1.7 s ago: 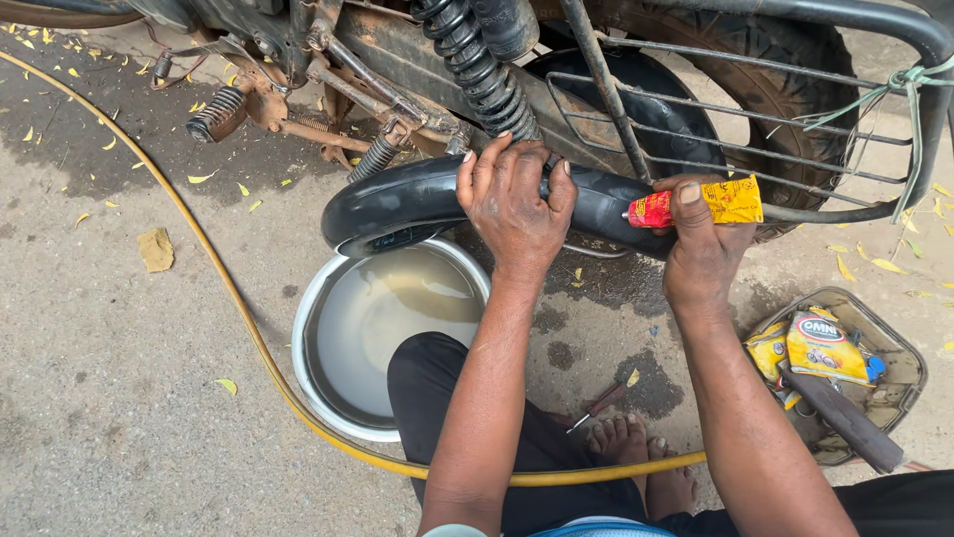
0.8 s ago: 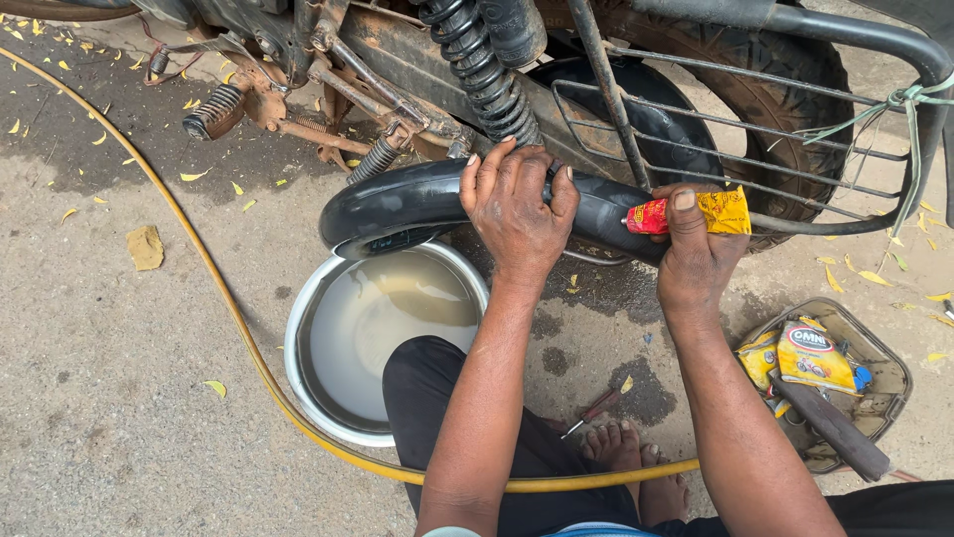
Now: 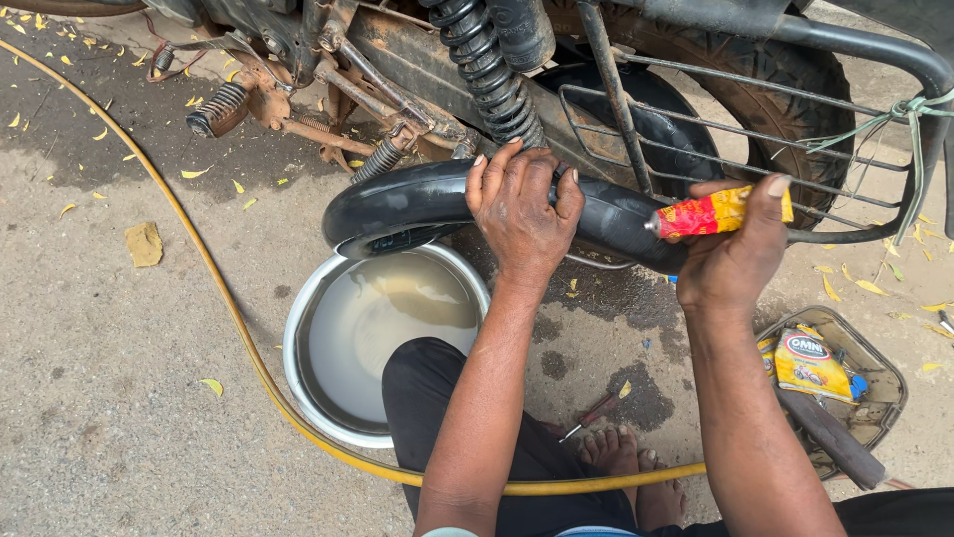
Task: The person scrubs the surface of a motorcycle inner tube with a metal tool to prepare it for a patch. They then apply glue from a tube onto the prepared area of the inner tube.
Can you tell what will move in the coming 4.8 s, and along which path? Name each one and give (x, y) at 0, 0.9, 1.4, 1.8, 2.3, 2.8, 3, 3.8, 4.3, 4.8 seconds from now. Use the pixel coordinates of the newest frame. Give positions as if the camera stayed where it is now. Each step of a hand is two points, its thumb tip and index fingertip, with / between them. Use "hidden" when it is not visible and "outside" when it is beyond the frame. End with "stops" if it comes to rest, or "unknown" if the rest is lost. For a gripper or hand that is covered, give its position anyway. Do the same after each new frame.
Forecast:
black rubber inner tube: (504, 191) (497, 189) (487, 190) (488, 192) (488, 192) (487, 192) (486, 197) (626, 360) stops
red and yellow glue tube: (718, 213) (688, 221) (728, 223) (702, 230) (691, 234) (699, 234) (691, 247) (775, 386) (770, 420) (770, 412)
left hand: (569, 170)/(556, 166) (570, 170)/(555, 163) (575, 169)/(560, 162) (575, 172)/(560, 167) (576, 174)/(560, 166) (575, 174)/(560, 166) (574, 176)/(559, 170) (601, 421)/(594, 401) (727, 448)/(731, 421) (721, 427)/(720, 415)
right hand: (792, 183)/(724, 187) (715, 194)/(685, 193) (732, 196)/(716, 196) (701, 205)/(689, 205) (680, 210)/(677, 210) (694, 202)/(682, 208) (699, 220)/(692, 222) (801, 369)/(763, 367) (800, 405)/(760, 400) (783, 394)/(750, 393)

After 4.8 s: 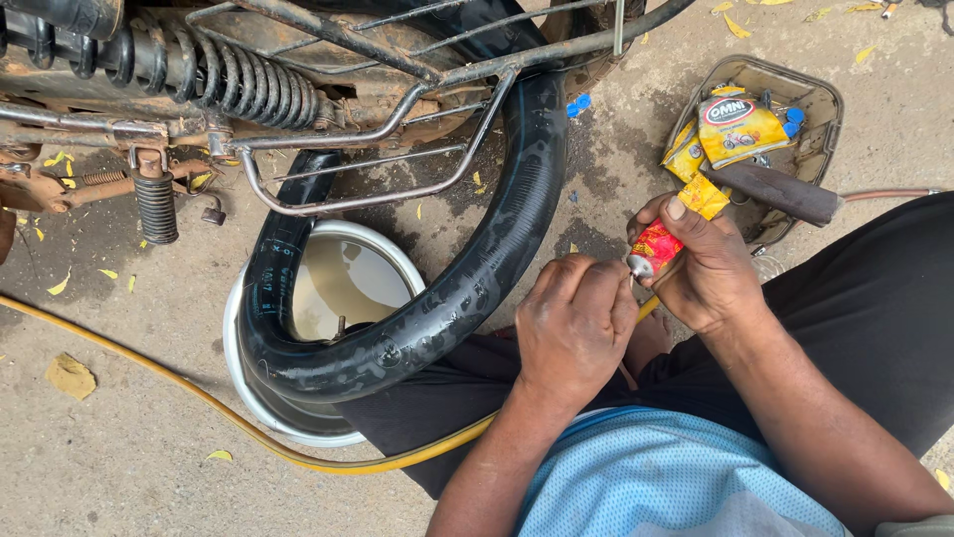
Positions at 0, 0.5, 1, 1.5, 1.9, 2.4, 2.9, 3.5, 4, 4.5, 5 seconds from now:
black rubber inner tube: (465, 292) (465, 292) (465, 292) (465, 292) (364, 249) (277, 158) (280, 158) (295, 163) (311, 166) (319, 169) (325, 169)
red and yellow glue tube: (674, 228) (664, 229) (662, 229) (657, 223) (618, 167) (554, 63) (493, 100) (523, 83) (525, 91) stops
left hand: (623, 278)/(617, 268) (602, 291)/(604, 277) (618, 295)/(609, 270) (582, 380)/(542, 331) (392, 287)/(381, 262) (308, 153)/(314, 155) (313, 158)/(317, 154) (317, 169)/(329, 171) (326, 180)/(334, 180) (332, 186)/(342, 188) (334, 188)/(352, 199)
right hand: (678, 205)/(651, 217) (671, 205)/(644, 217) (672, 200)/(649, 214) (675, 189)/(642, 209) (633, 129)/(610, 157) (547, 33)/(531, 45) (459, 78)/(480, 63) (500, 68)/(500, 55) (505, 75)/(502, 64) stops

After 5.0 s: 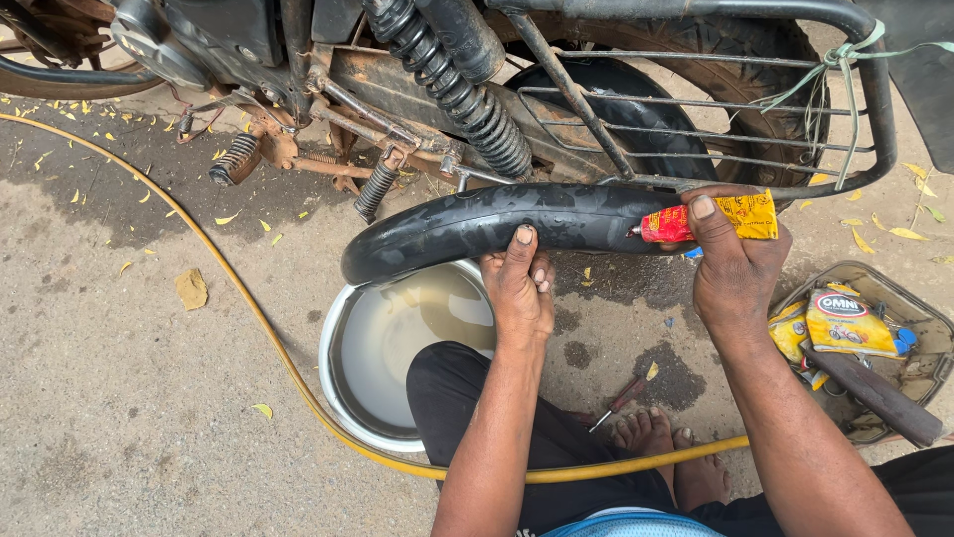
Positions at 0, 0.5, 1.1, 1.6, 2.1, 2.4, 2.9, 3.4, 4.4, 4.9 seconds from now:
black rubber inner tube: (522, 215) (531, 238) (554, 330) (559, 359) (559, 359) (559, 359) (559, 359) (555, 343) (555, 203) (551, 202)
red and yellow glue tube: (707, 221) (707, 260) (712, 388) (659, 402) (692, 433) (673, 436) (674, 428) (716, 422) (645, 271) (657, 272)
small black glue cap: hidden hidden hidden hidden (609, 429) (614, 423) (626, 415) (697, 447) hidden hidden
left hand: (524, 230)/(525, 244) (529, 258)/(525, 269) (523, 373)/(533, 378) (562, 398)/(561, 380) (602, 423)/(607, 396) (606, 409)/(602, 389) (618, 411)/(611, 388) (571, 377)/(558, 362) (573, 210)/(543, 192) (576, 210)/(544, 188)
right hand: (700, 198)/(691, 197) (702, 234)/(709, 230) (723, 377)/(700, 367) (669, 391)/(646, 390) (695, 430)/(672, 418) (669, 429)/(657, 418) (671, 422)/(658, 416) (711, 394)/(694, 401) (639, 296)/(642, 206) (644, 298)/(644, 208)

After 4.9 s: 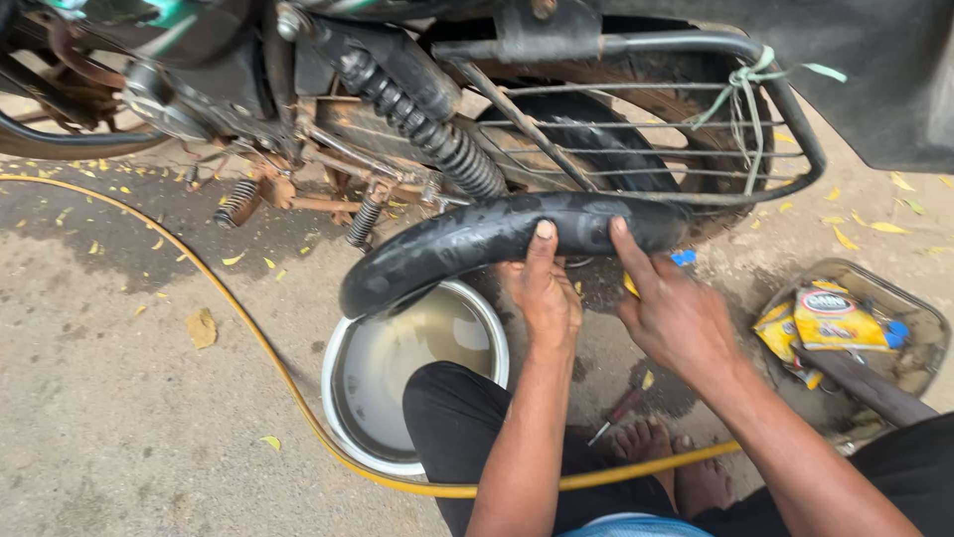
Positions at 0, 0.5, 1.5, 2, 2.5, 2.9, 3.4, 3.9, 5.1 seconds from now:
black rubber inner tube: (522, 224) (520, 227) (524, 232) (524, 232) (525, 232) (537, 263) (559, 328) (550, 300) (540, 268)
red and yellow glue tube: (629, 283) (616, 300) (630, 288) (614, 298) (600, 305) (719, 372) (710, 380) (659, 349) (679, 277)
small black glue cap: hidden hidden hidden hidden hidden (708, 436) (655, 398) (601, 359) (594, 319)
left hand: (545, 230)/(516, 211) (548, 233)/(517, 215) (545, 238)/(518, 221) (542, 240)/(519, 224) (540, 240)/(520, 228) (548, 283)/(528, 258) (558, 363)/(577, 342) (589, 369)/(570, 362) (588, 304)/(594, 306)
right hand: (620, 309)/(610, 224) (614, 312)/(603, 230) (622, 307)/(614, 234) (610, 312)/(601, 239) (598, 318)/(591, 249) (711, 335)/(691, 311) (727, 374)/(712, 360) (666, 349)/(667, 328) (671, 278)/(692, 257)

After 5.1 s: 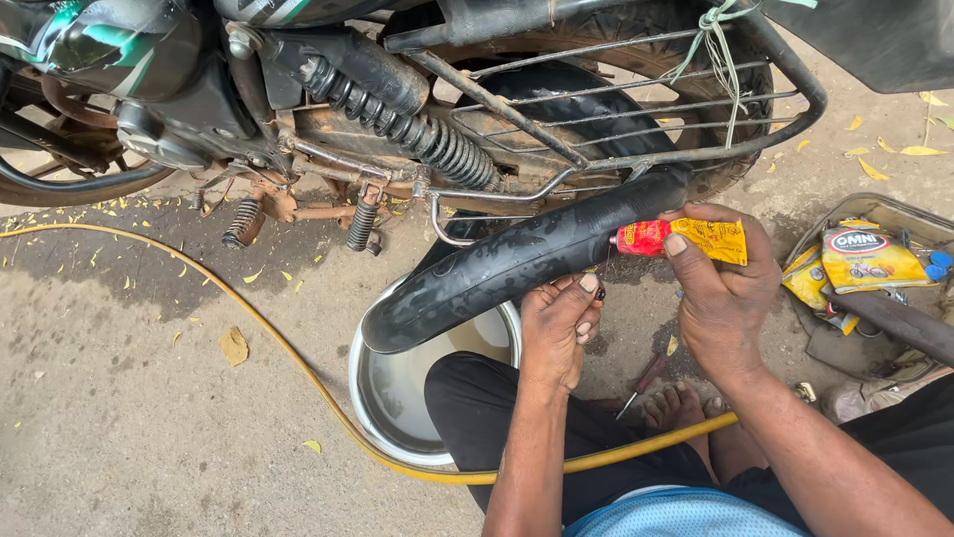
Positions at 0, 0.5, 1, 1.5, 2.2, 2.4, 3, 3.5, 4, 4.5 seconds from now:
black rubber inner tube: (537, 248) (534, 251) (532, 258) (526, 235) (524, 226) (524, 226) (540, 262) (579, 348) stops
red and yellow glue tube: (680, 239) (677, 258) (676, 296) (675, 295) (618, 292) (611, 288) (759, 310) (776, 369) (782, 403) (778, 403)
small black glue cap: (599, 292) (603, 292) (608, 288) hidden hidden hidden hidden (738, 397) (723, 425) (730, 425)
left hand: (590, 279)/(597, 279) (594, 278)/(600, 277) (601, 281)/(602, 275) (539, 244)/(549, 252) (536, 235)/(547, 247) (535, 236)/(547, 249) (553, 276)/(555, 275) (617, 372)/(623, 371) (727, 430)/(715, 418) (740, 430)/(726, 407)
right hand: (672, 241)/(692, 216) (671, 252)/(683, 238) (668, 290)/(685, 272) (663, 265)/(654, 230) (614, 289)/(595, 230) (615, 293)/(594, 231) (753, 277)/(759, 243) (797, 332)/(779, 325) (800, 375)/(794, 357) (793, 374)/(790, 359)

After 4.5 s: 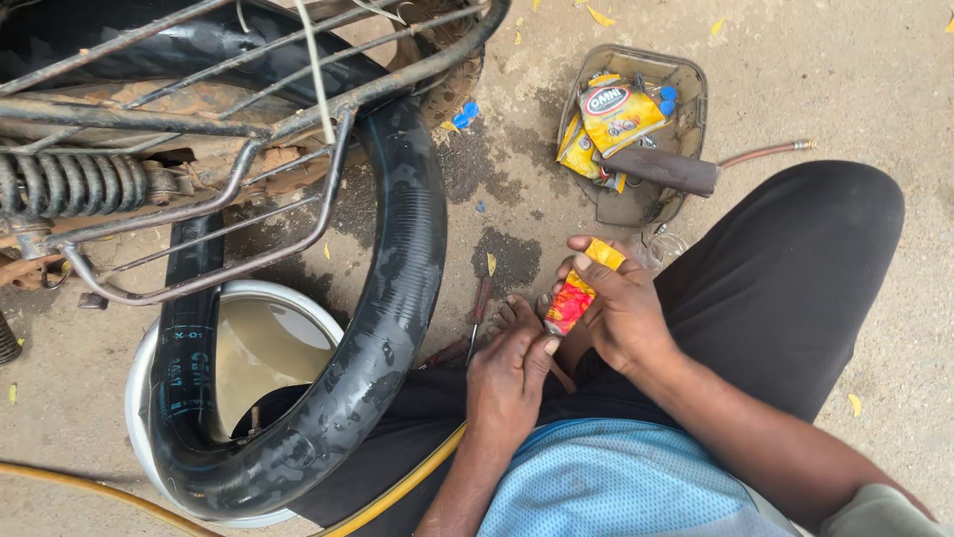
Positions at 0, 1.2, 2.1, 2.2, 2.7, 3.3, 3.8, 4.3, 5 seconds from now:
black rubber inner tube: (383, 336) (410, 295) (437, 291) (439, 287) (398, 340) (390, 330) (408, 319) (419, 306) (421, 304)
red and yellow glue tube: (581, 288) hidden hidden hidden (640, 121) stops
left hand: (557, 340)/(541, 320) (174, 400)/(144, 374) (219, 350)/(218, 336) (233, 364)/(232, 358) (277, 403)/(262, 402) (274, 405)/(263, 404) (283, 399)/(271, 400) (287, 395)/(276, 396) (309, 382)/(282, 402)
right hand: (584, 259)/(578, 244) (531, 123)/(533, 96) unknown

